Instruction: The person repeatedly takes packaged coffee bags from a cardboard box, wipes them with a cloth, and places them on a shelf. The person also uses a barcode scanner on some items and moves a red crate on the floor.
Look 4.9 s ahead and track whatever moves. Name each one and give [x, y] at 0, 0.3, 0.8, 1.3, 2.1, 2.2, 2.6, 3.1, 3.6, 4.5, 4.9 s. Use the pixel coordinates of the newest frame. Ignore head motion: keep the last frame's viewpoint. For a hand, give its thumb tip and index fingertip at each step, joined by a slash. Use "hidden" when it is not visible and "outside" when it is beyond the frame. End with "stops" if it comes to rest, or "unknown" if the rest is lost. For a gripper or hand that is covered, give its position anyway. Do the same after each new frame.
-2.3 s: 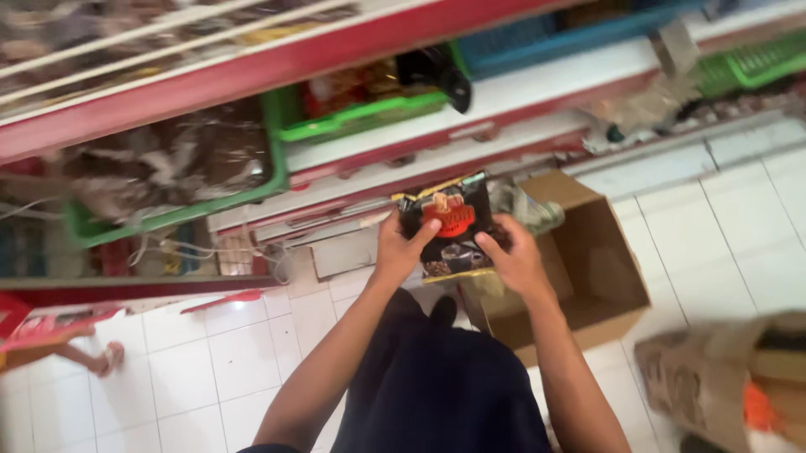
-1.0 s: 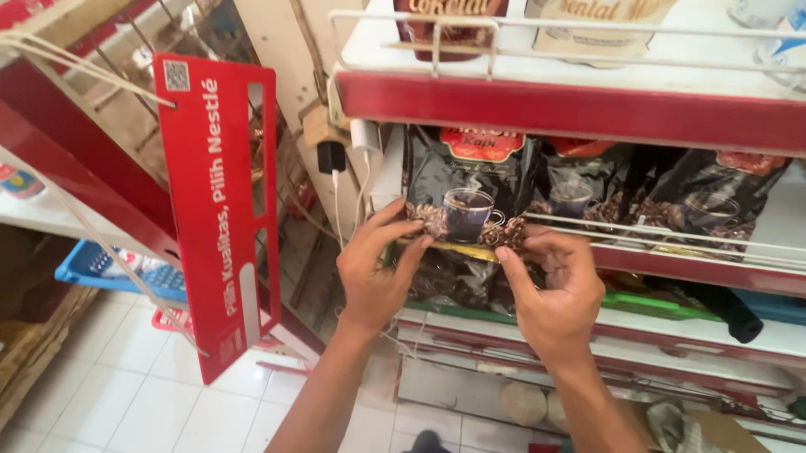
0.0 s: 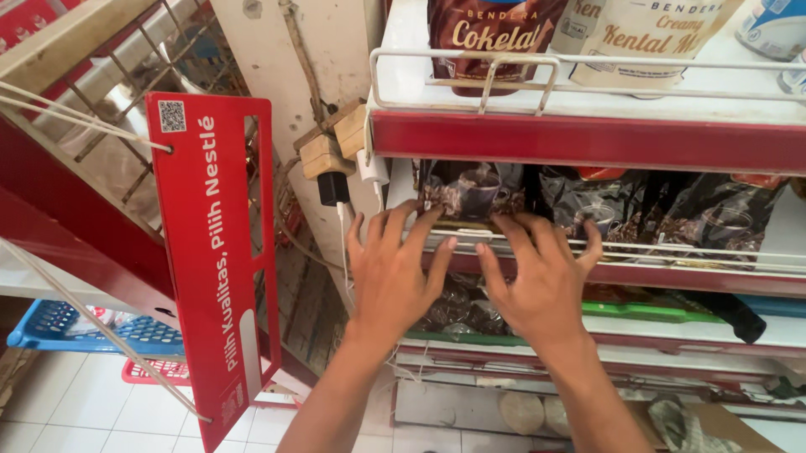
green checked cloth: [680, 425] [680, 425] [680, 425] [680, 425] [680, 425] [680, 425] [680, 425] [680, 425] [680, 425] [680, 425] outside
left hand: [451, 241]/[437, 211] [449, 243]/[432, 220] [470, 249]/[451, 219] [642, 392]/[647, 387] outside outside outside outside outside outside outside
right hand: [482, 248]/[498, 220] [478, 245]/[496, 222] [480, 254]/[495, 225] [674, 388]/[661, 382] outside outside outside outside outside outside outside

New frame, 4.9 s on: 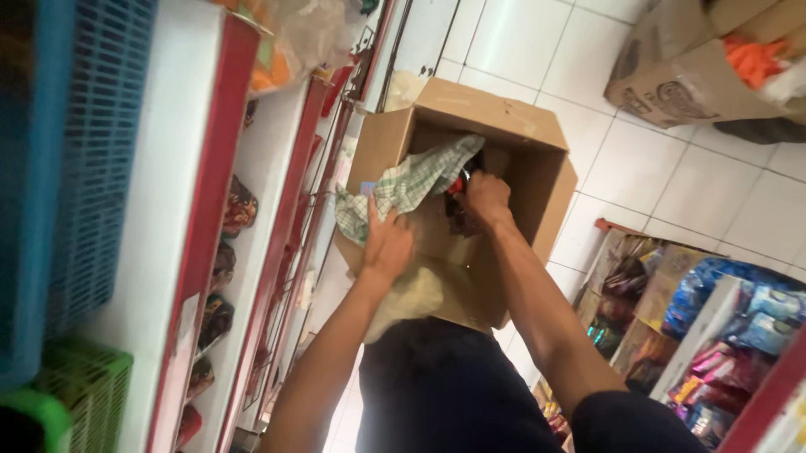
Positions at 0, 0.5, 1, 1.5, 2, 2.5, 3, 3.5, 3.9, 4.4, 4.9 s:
black Mayor coffee bag: hidden hidden hidden [439, 208] [361, 229] [375, 231] [331, 258] [368, 300] hidden hidden hidden
black Mayor coffee bag: [463, 191] [513, 248] [487, 287] [471, 274] [408, 258] [419, 253] [394, 301] [425, 287] [476, 229] [453, 248] [451, 263]
green checked cloth: [405, 185] [437, 198] [447, 232] [319, 296] [340, 318] [352, 310] [371, 343] [393, 379] [395, 336] [379, 332] [361, 350]
left hand: [411, 240]/[408, 230] [410, 239]/[408, 218] [432, 230]/[419, 214] [303, 287]/[296, 276] [383, 337]/[355, 307] [400, 340]/[378, 316] [360, 334]/[362, 307] [373, 329]/[384, 306] [374, 313]/[374, 292] [378, 340]/[360, 301] [458, 382]/[435, 343]
right hand: [455, 197]/[477, 183] [495, 254]/[531, 243] [481, 298]/[512, 270] [473, 284]/[476, 254] [411, 262]/[413, 245] [424, 260]/[424, 244] [408, 299]/[395, 269] [437, 294]/[427, 269] [474, 232]/[480, 209] [456, 261]/[465, 226] [458, 277]/[438, 257]

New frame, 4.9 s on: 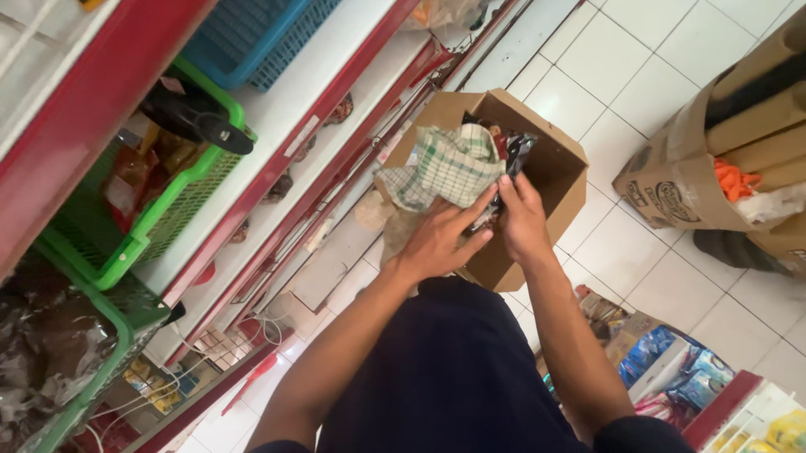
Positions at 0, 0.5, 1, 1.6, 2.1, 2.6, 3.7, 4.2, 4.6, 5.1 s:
black Mayor coffee bag: hidden [462, 201] [417, 185] [418, 194] [398, 168] [422, 163] [402, 182] [280, 264] [59, 323] outside
black Mayor coffee bag: [506, 161] [524, 151] [508, 184] stops
green checked cloth: [443, 167] [423, 186] [466, 165] [523, 146] [445, 193] [459, 197] [443, 203] [369, 261] [236, 299] [16, 389]
left hand: [489, 233]/[491, 185] [460, 226]/[439, 175] [389, 178]/[414, 170] [390, 187]/[409, 181] [366, 179]/[407, 170] [410, 191]/[434, 184] [382, 223]/[359, 171] [258, 316]/[245, 308] [44, 412]/[17, 416] outside
right hand: [504, 179]/[492, 166] [523, 170]/[527, 148] [503, 170]/[506, 156] [526, 162]/[526, 152] [432, 246]/[422, 210] [426, 225]/[420, 182] [421, 209]/[423, 166] [318, 210]/[317, 184] [181, 303]/[173, 253] outside

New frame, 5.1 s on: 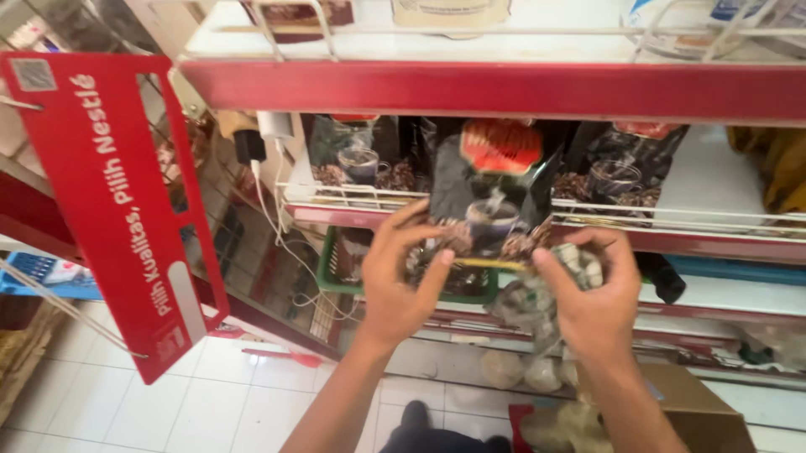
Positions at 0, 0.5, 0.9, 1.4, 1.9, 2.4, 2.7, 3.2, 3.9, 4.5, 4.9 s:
black Mayor coffee bag: [492, 189] [478, 160] [470, 156] [473, 156] [470, 166] stops
black Mayor coffee bag: outside outside outside outside outside outside outside outside outside [695, 428] [648, 421]
green checked cloth: [544, 296] [547, 237] [527, 222] [517, 233] [522, 248] [666, 420] outside outside outside outside outside
left hand: [448, 252]/[438, 230] [442, 203]/[438, 187] [444, 203]/[437, 176] [445, 203]/[433, 180] [474, 213]/[462, 183] [644, 427]/[660, 410] outside outside outside outside/[681, 447] [644, 439]/[639, 434]
right hand: [540, 253]/[568, 240] [525, 198]/[539, 181] [509, 206]/[514, 180] [499, 223]/[511, 190] [502, 239]/[518, 190] [683, 421]/[695, 419] outside outside outside outside outside

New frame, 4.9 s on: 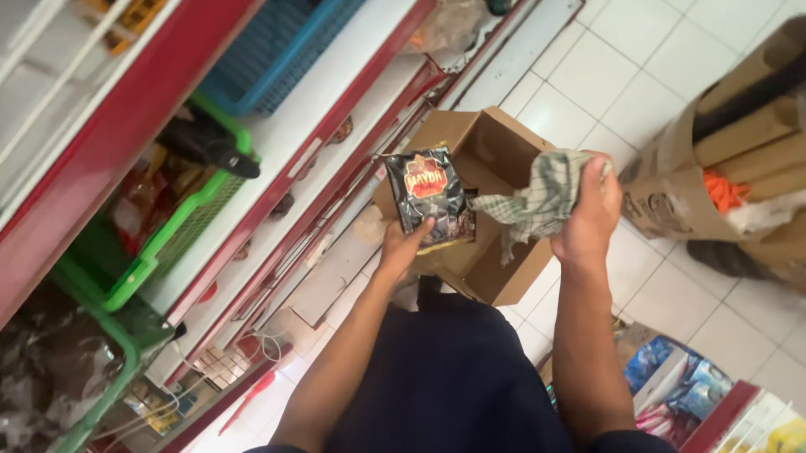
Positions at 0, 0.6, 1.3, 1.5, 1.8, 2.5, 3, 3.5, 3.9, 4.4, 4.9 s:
black Mayor coffee bag: [429, 196] [426, 186] [402, 193] [423, 198] [430, 184] [414, 195] [389, 190] [423, 169] [275, 222] outside outside
green checked cloth: [544, 195] [429, 198] [474, 210] [481, 237] [444, 221] [442, 189] [466, 211] [475, 223] [393, 217] [96, 398] outside
left hand: [431, 220]/[430, 215] [386, 214]/[415, 208] [401, 224]/[391, 202] [421, 221]/[410, 201] [427, 229]/[411, 190] [416, 227]/[412, 201] [382, 217]/[393, 207] [395, 238]/[391, 204] [271, 341]/[236, 302] outside outside
right hand: [604, 158]/[577, 160] [410, 275]/[404, 240] [466, 217]/[473, 192] [463, 235]/[463, 206] [434, 258]/[434, 228] [429, 239]/[430, 204] [455, 216]/[470, 198] [443, 211]/[448, 184] [353, 216]/[372, 203] [34, 445]/[8, 427] outside

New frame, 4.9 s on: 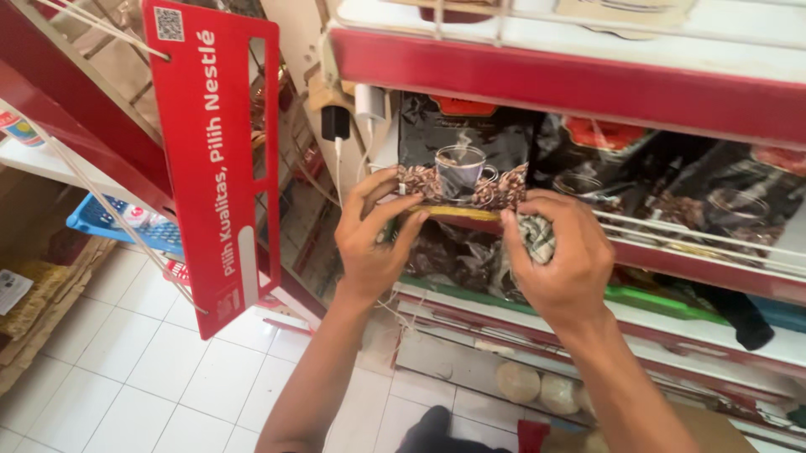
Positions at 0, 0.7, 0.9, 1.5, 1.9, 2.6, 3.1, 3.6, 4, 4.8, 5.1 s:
black Mayor coffee bag: [463, 157] [456, 141] [456, 139] [456, 142] [456, 143] hidden hidden hidden hidden hidden hidden
green checked cloth: [531, 239] [490, 225] [496, 222] [485, 226] [486, 233] outside outside outside outside outside outside
left hand: [425, 212]/[415, 195] [427, 183]/[420, 159] [431, 192]/[418, 160] [436, 186]/[417, 165] [447, 194]/[424, 165] outside/[626, 445] outside outside outside outside outside
right hand: [505, 214]/[525, 206] [473, 208]/[495, 168] [472, 211]/[496, 183] [465, 215]/[490, 182] [465, 223]/[489, 178] outside outside outside outside outside outside

